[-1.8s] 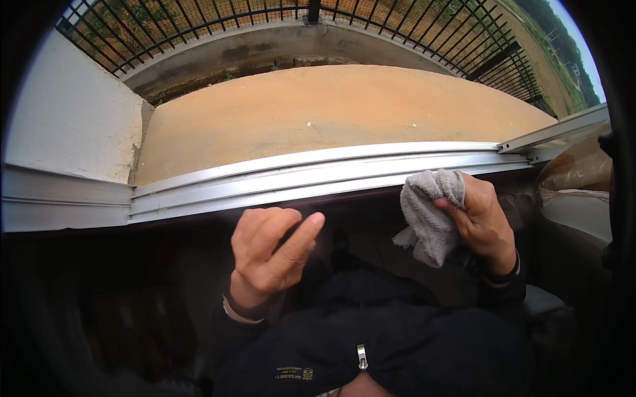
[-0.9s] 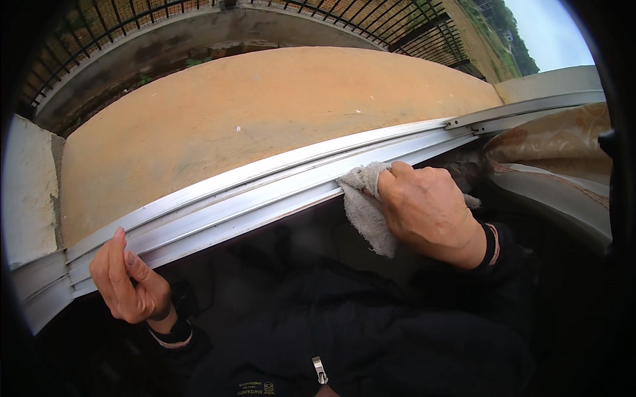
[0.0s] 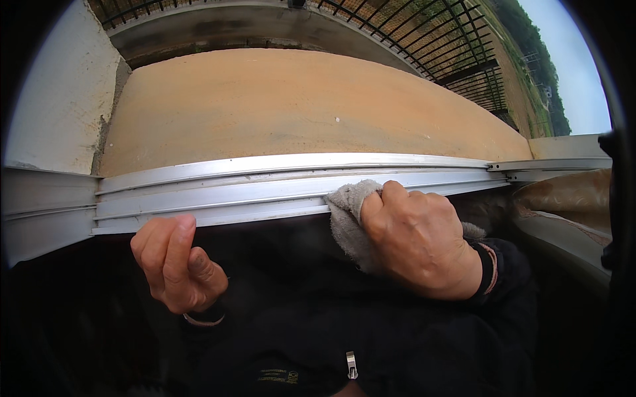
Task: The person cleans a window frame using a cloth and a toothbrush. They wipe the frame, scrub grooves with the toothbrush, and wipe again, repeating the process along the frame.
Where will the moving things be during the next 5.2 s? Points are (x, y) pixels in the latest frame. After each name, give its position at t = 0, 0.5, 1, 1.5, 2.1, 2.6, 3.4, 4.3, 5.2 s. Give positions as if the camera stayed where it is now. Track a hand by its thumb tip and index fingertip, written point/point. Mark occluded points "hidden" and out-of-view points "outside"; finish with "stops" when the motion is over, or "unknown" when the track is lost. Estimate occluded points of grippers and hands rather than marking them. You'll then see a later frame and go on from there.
gray cleaning cloth: (350, 220) (229, 228) (179, 233) (219, 209) (246, 210) (235, 248) (182, 319) (186, 270) (185, 269)
green and black toothbrush: (471, 231) (383, 218) (316, 216) hidden hidden hidden (269, 118) (219, 191) (169, 213)
left hand: (194, 250)/(185, 215) (154, 285)/(144, 257) (146, 283)/(138, 260) (141, 281)/(132, 258) (228, 286)/(182, 225) (164, 271)/(158, 263) (137, 337)/(136, 320) (162, 240)/(145, 233) (161, 234)/(144, 232)
right hand: (379, 217)/(388, 223) (263, 220)/(277, 225) (202, 224)/(213, 227) (217, 177)/(238, 170) (260, 195)/(244, 162) (292, 258)/(277, 201) (296, 104)/(276, 119) (257, 197)/(236, 198) (202, 218)/(170, 218)

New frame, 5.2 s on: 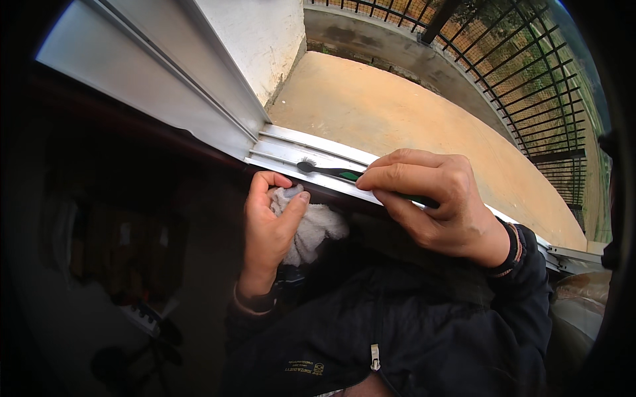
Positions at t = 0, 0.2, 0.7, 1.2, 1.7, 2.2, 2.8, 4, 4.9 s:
green and black toothbrush: (360, 178) (348, 180) (365, 185) (381, 185) (383, 166) (397, 130) (396, 139) (297, 165) (370, 171)
right hand: (382, 192)/(363, 182) (381, 199)/(363, 188) (392, 207)/(375, 198) (405, 194)/(390, 187) (400, 187)/(386, 178) (407, 159)/(395, 150) (406, 160)/(399, 145) (324, 182)/(308, 169) (399, 203)/(378, 188)

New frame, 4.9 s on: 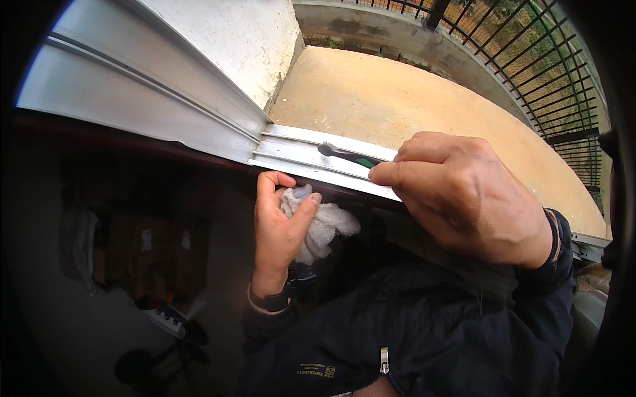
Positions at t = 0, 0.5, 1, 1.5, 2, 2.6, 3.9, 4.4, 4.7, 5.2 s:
gray cleaning cloth: (322, 225) (324, 226) (324, 227) (325, 228) (325, 228) (324, 227) (325, 228) (324, 230) (311, 240) (343, 258)
green and black toothbrush: (370, 164) (384, 147) (401, 168) (417, 166) (333, 128) (340, 100) (353, 132) (360, 117) (440, 156) (505, 195)
left hand: (317, 196)/(293, 183) (317, 195)/(294, 183) (317, 195)/(292, 181) (318, 197)/(293, 181) (319, 194)/(293, 180) (318, 195)/(293, 181) (320, 194)/(293, 181) (316, 196)/(293, 182) (289, 200)/(283, 190) (275, 209)/(281, 203)
right hand: (403, 195)/(380, 181) (423, 178)/(399, 167) (432, 181)/(412, 173) (448, 178)/(435, 171) (373, 145)/(353, 136) (374, 132)/(352, 119) (394, 153)/(370, 143) (404, 155)/(376, 137) (473, 208)/(464, 170) (483, 203)/(494, 172)

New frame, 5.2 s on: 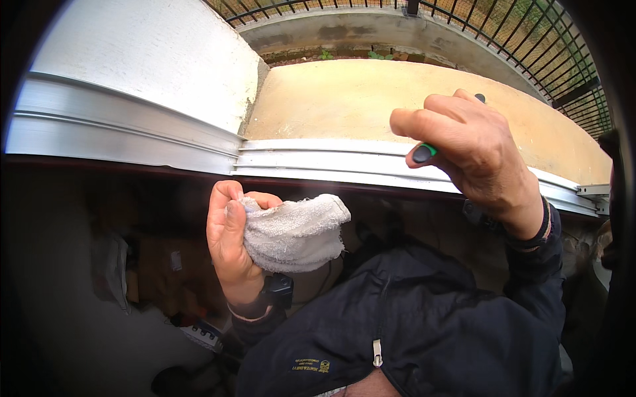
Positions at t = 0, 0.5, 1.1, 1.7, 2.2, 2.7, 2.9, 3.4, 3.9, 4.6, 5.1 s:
gray cleaning cloth: (293, 233) (308, 217) (484, 209) (512, 210) (502, 216) (524, 226) (555, 229) (571, 241) (566, 233) (470, 219) (445, 214)
green and black toothbrush: (429, 149) hidden hidden hidden hidden (590, 176) hidden hidden hidden (548, 165) (526, 158)
left hand: (230, 198)/(240, 195) (206, 190)/(221, 176) (430, 275)/(454, 213) (297, 170)/(292, 158) (283, 173)/(278, 158) (283, 175)/(281, 162) (279, 183)/(278, 164) unknown
right hand: (407, 163)/(406, 129) (383, 237)/(384, 211) (519, 169)/(495, 175) (528, 204)/(529, 199) (523, 223)/(519, 209) (553, 210)/(553, 205) (579, 215)/(580, 218) (590, 226)/(590, 231) (580, 221)/(582, 223) (492, 216)/(498, 208) (469, 211)/(470, 202)

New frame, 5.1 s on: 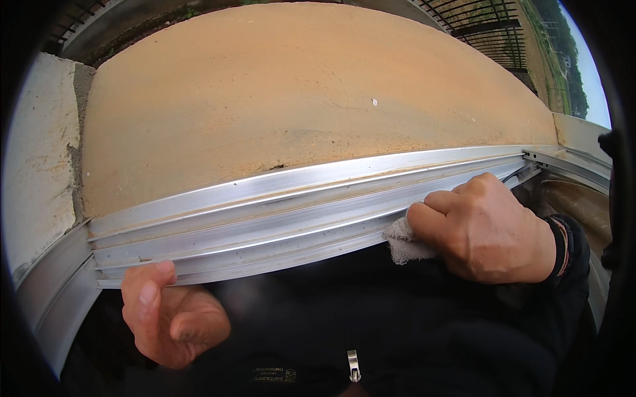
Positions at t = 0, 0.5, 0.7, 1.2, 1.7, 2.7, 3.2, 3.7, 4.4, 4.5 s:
gray cleaning cloth: (403, 243) (220, 277) (184, 262) (146, 269) (188, 262) (199, 258) (207, 247) (270, 302) (173, 281) (170, 281)
green and black toothbrush: (519, 176) (375, 178) (280, 173) hidden hidden (188, 88) (280, 66) (384, 187) (170, 146) (168, 142)
left hand: (175, 339)/(131, 291) (273, 303)/(224, 275) (257, 255)/(221, 244) (187, 268)/(176, 265) (234, 286)/(186, 267) (226, 286)/(186, 261) (248, 284)/(208, 255) (302, 324)/(291, 303) (222, 306)/(182, 280) (222, 306)/(183, 281)
right hand: (437, 237)/(437, 226) (271, 278)/(256, 260) (207, 279)/(201, 265) (123, 251)/(128, 242) (104, 235)/(127, 216) (109, 195)/(106, 191) (122, 184)/(108, 178) (231, 256)/(215, 254) (116, 231)/(106, 228) (116, 235)/(106, 232)

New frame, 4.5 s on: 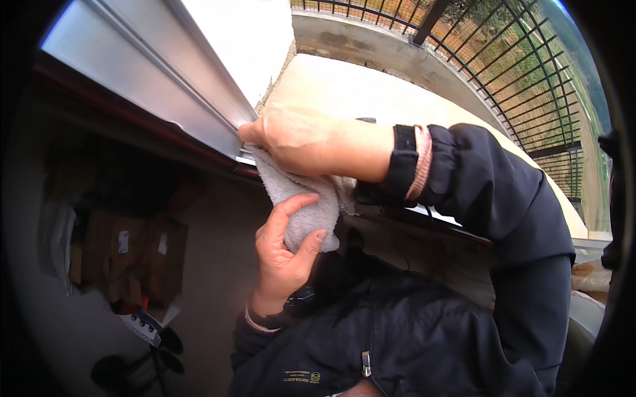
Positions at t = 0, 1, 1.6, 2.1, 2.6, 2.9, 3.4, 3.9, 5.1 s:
gray cleaning cloth: (301, 197) (447, 236) (481, 226) (500, 270) (526, 267) (507, 277) (503, 265) (496, 261) (364, 219)
green and black toothbrush: (366, 120) (545, 195) hidden hidden hidden (566, 284) hidden hidden (441, 150)
left hand: (328, 234)/(314, 200) (412, 281)/(431, 223) (427, 257)/(461, 220) (430, 280)/(461, 248) (453, 304)/(487, 275) (456, 308)/(479, 297) (461, 293)/(479, 281) (449, 289)/(470, 273) (344, 238)/(353, 208)
right hand: (284, 146)/(273, 140) (475, 216)/(474, 205) (520, 239)/(521, 234) (528, 287)/(517, 277) (564, 255)/(562, 246) (548, 251)/(547, 251) (532, 241)/(534, 241) (524, 238)/(527, 238) (357, 172)/(350, 168)

